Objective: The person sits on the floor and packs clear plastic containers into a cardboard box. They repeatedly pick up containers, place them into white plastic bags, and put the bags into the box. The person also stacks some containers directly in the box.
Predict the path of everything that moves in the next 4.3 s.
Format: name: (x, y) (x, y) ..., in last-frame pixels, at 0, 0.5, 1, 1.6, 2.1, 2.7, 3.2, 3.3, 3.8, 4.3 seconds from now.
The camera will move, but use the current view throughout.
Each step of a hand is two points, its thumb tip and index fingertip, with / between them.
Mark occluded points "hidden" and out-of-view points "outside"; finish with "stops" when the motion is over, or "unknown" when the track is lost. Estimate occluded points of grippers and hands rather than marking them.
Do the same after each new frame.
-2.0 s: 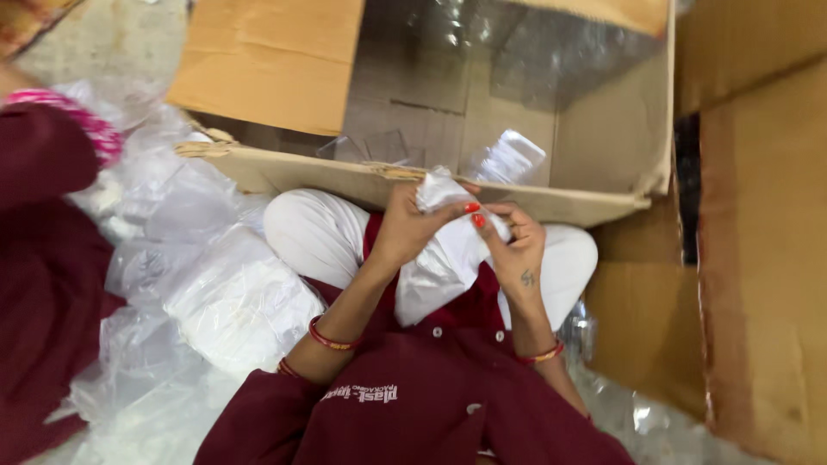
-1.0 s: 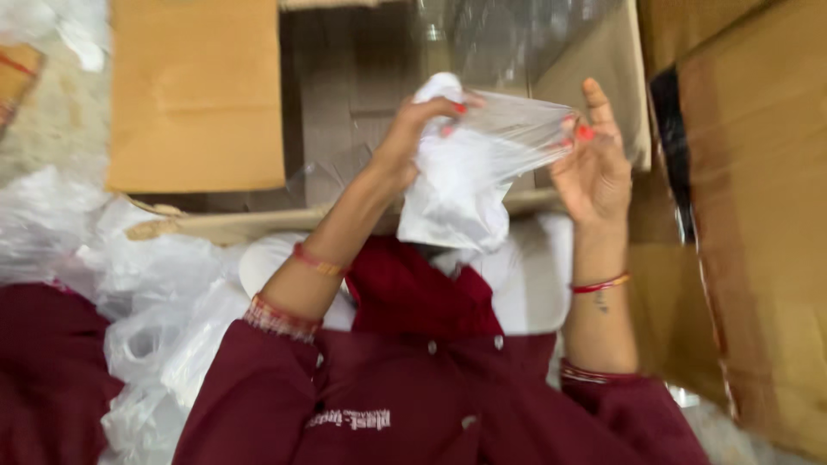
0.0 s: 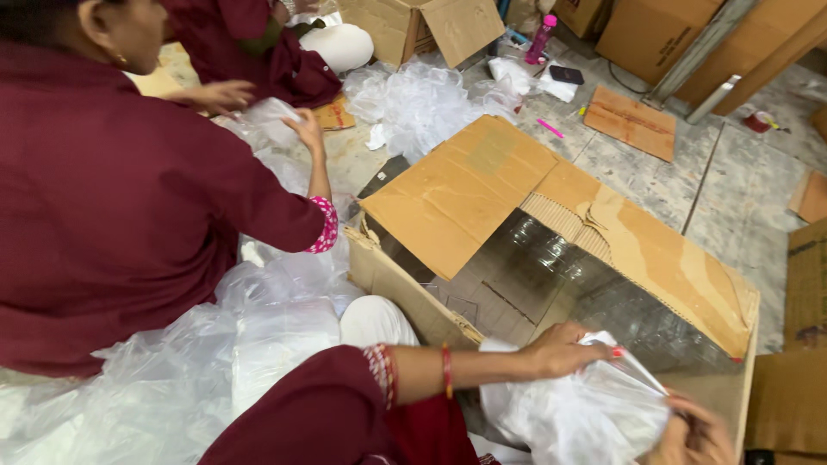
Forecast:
white wiping cloth: (588, 351) (488, 339) (226, 299) (491, 385) (508, 392) (572, 328) (486, 374) (487, 382) (483, 337) (262, 268)
translucent white plastic bag: (588, 407) (463, 418) hidden hidden hidden hidden hidden hidden hidden hidden
translucent white plastic bag: hidden hidden hidden (480, 446) outside (553, 407) (514, 396) (525, 383) (483, 399) (290, 306)
clear plastic container: (627, 394) (490, 392) hidden hidden hidden hidden hidden hidden hidden hidden
clear plastic container: hidden (560, 388) (560, 388) (560, 388) (560, 388) (543, 395) (534, 399) (545, 385) (521, 361) hidden
left hand: (612, 358)/(601, 366) (505, 340)/(506, 351) (335, 265)/(323, 239) (513, 410)/(518, 403) (532, 403)/(518, 411) (581, 346)/(579, 353) (489, 386)/(477, 386) (521, 376)/(509, 381) (504, 347)/(478, 354) (288, 273)/(294, 252)
right hand: (712, 385)/(694, 369) (594, 399)/(539, 365) (539, 393)/(521, 341) (518, 440)/(529, 421) (534, 447)/(528, 447) (642, 407)/(662, 375) (568, 414)/(557, 391) (578, 405)/(571, 382) (560, 395)/(595, 369) (301, 394)/(302, 353)

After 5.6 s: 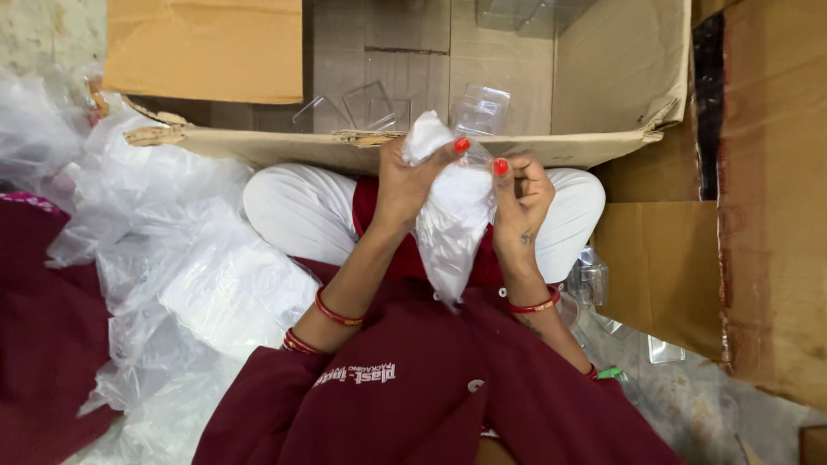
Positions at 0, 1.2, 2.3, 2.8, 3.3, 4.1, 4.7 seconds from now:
white wiping cloth: (428, 139) (420, 146) (192, 212) (294, 120) (417, 113) (439, 148) (418, 159)
translucent white plastic bag: (455, 226) (479, 121) (258, 259) (214, 311) (214, 311) (214, 311) hidden
translucent white plastic bag: hidden hidden hidden (339, 200) (465, 205) (493, 162) (470, 106)
clear plastic container: (482, 110) hidden (262, 264) (214, 315) (214, 315) (214, 315) hidden
clear plastic container: hidden hidden (467, 119) (467, 119) (467, 119) (471, 138) (473, 148)
left hand: (464, 148)/(460, 145) (468, 87)/(457, 82) (209, 193)/(220, 197) (314, 120)/(323, 95) (452, 124)/(445, 120) (447, 79)/(460, 82) (456, 106)/(438, 110)
right hand: (500, 165)/(497, 172) (518, 110)/(501, 87) (305, 196)/(296, 203) (370, 143)/(348, 117) (481, 140)/(485, 135) (580, 66)/(563, 72) (495, 125)/(496, 122)

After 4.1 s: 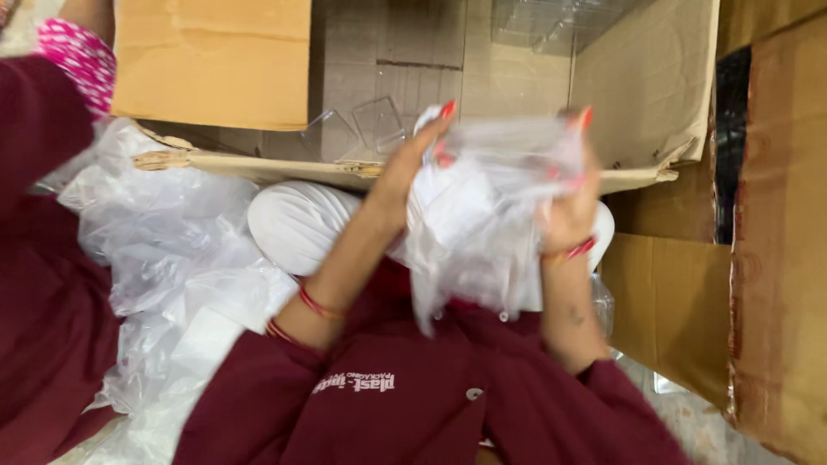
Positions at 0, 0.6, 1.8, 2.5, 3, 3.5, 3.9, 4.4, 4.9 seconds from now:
white wiping cloth: (442, 181) (426, 173) (124, 266) (351, 88) (449, 74) (454, 86) (426, 172) outside (428, 96)
translucent white plastic bag: (494, 207) (481, 123) (192, 334) hidden hidden hidden hidden hidden hidden
translucent white plastic bag: hidden hidden hidden (291, 125) (422, 63) (420, 64) (389, 124) (427, 93) (466, 171)
stack of clear plastic containers: hidden hidden outside outside (529, 11) (530, 21) (503, 119) (505, 109) (510, 125)
clear plastic container: (480, 157) (483, 164) (191, 350) hidden hidden hidden hidden hidden hidden
left hand: (452, 113)/(466, 114) (467, 122)/(449, 123) (155, 251)/(166, 237) (406, 75)/(406, 52) (500, 58)/outside (504, 80)/(494, 13) (453, 169)/(454, 113) (463, 35)/outside (478, 115)/(477, 103)
right hand: (592, 109)/(573, 113) (506, 142)/(507, 139) (255, 316)/(237, 306) (545, 44)/outside (550, 30)/outside (563, 19)/outside (528, 144)/(520, 104) (513, 118)/(509, 89) (488, 136)/(488, 123)

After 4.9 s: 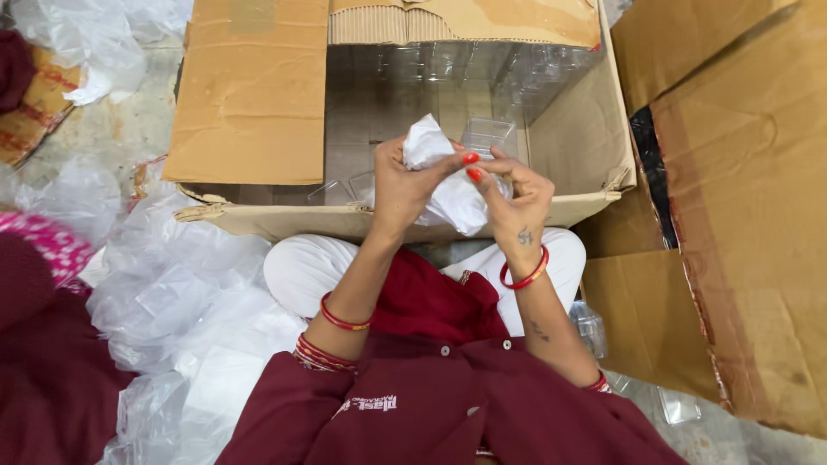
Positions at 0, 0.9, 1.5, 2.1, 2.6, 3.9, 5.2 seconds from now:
white wiping cloth: (425, 145) (439, 167) (447, 172) (446, 180) (435, 189) (113, 303) (431, 198)
translucent white plastic bag: (459, 200) (464, 245) (465, 261) (468, 251) (479, 138) (205, 321) hidden
left hand: (464, 155)/(462, 147) (473, 172)/(472, 172) (477, 185)/(479, 175) (465, 175)/(473, 176) (467, 110)/(467, 97) (168, 296)/(131, 293) (437, 174)/(449, 175)
right hand: (473, 171)/(471, 163) (498, 187)/(493, 196) (498, 190)/(495, 193) (512, 190)/(499, 194) (528, 119)/(526, 89) (275, 344)/(259, 317) (553, 168)/(542, 159)

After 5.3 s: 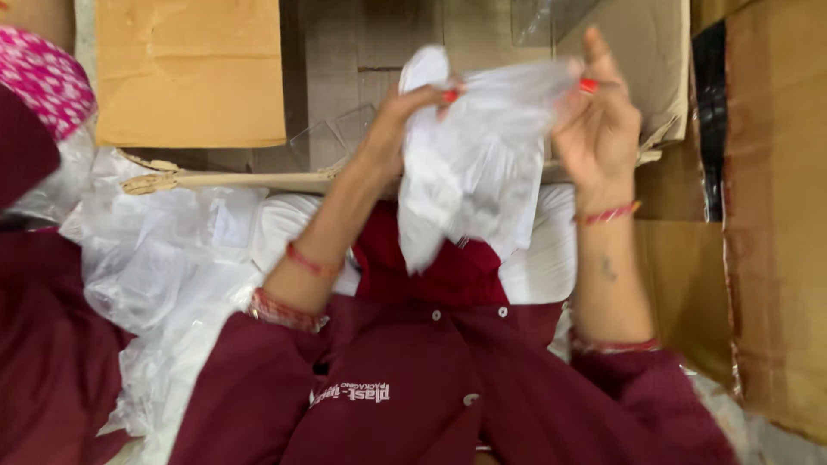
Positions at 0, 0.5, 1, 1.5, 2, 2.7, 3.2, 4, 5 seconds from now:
white wiping cloth: (425, 103) (442, 158) (350, 241) (184, 302) (254, 207) (378, 187) (406, 152) (414, 157) (293, 205)
translucent white plastic bag: (488, 155) (522, 96) (475, 277) (267, 322) hidden hidden hidden hidden hidden
translucent white plastic bag: hidden hidden hidden hidden (295, 268) (419, 261) (465, 190) (464, 116) (359, 256)
clear plastic container: (494, 96) (538, 104) (440, 216) (274, 303) hidden hidden hidden hidden hidden
clear plastic container: hidden hidden hidden hidden (463, 124) (463, 124) (466, 130) (470, 140) (354, 276)
left hand: (443, 93)/(455, 93) (471, 76)/(456, 82) (384, 223)/(395, 230) (218, 270)/(223, 266) (280, 224)/(271, 199) (412, 189)/(413, 198) (418, 135)/(434, 127) (461, 88)/(455, 88) (305, 200)/(324, 209)
right hand: (581, 89)/(584, 50) (522, 97)/(517, 83) (506, 216)/(500, 205) (345, 284)/(338, 275) (338, 247)/(331, 205) (430, 213)/(430, 207) (553, 113)/(541, 88) (508, 112)/(496, 84) (390, 177)/(378, 164)

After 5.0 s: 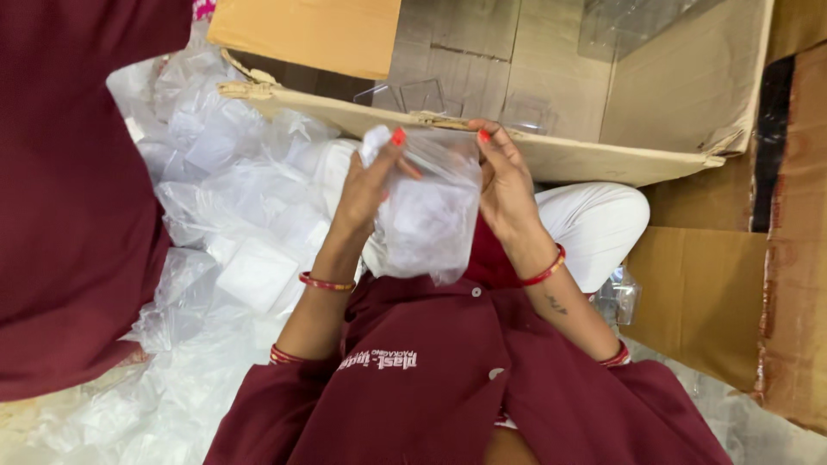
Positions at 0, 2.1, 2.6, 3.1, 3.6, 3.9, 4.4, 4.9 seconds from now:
white wiping cloth: (377, 147) (296, 149) (461, 155) (461, 162) (470, 160) (473, 166) (478, 154) (483, 155)
translucent white plastic bag: hidden (306, 224) (477, 234) (479, 239) (483, 235) (490, 234) (495, 223) (494, 225)
left hand: (391, 143)/(403, 158) (320, 180)/(327, 153) (489, 171)/(492, 146) (491, 173)/(492, 165) (497, 172)/(496, 161) (497, 160)/(494, 172) (505, 161)/(505, 153) (509, 160)/(507, 166)
right hand: (481, 136)/(469, 123) (478, 203)/(473, 179) (512, 191)/(517, 190) (509, 189)/(514, 185) (518, 185)/(516, 184) (524, 187)/(515, 185) (527, 177)/(523, 180) (514, 186)/(513, 181)

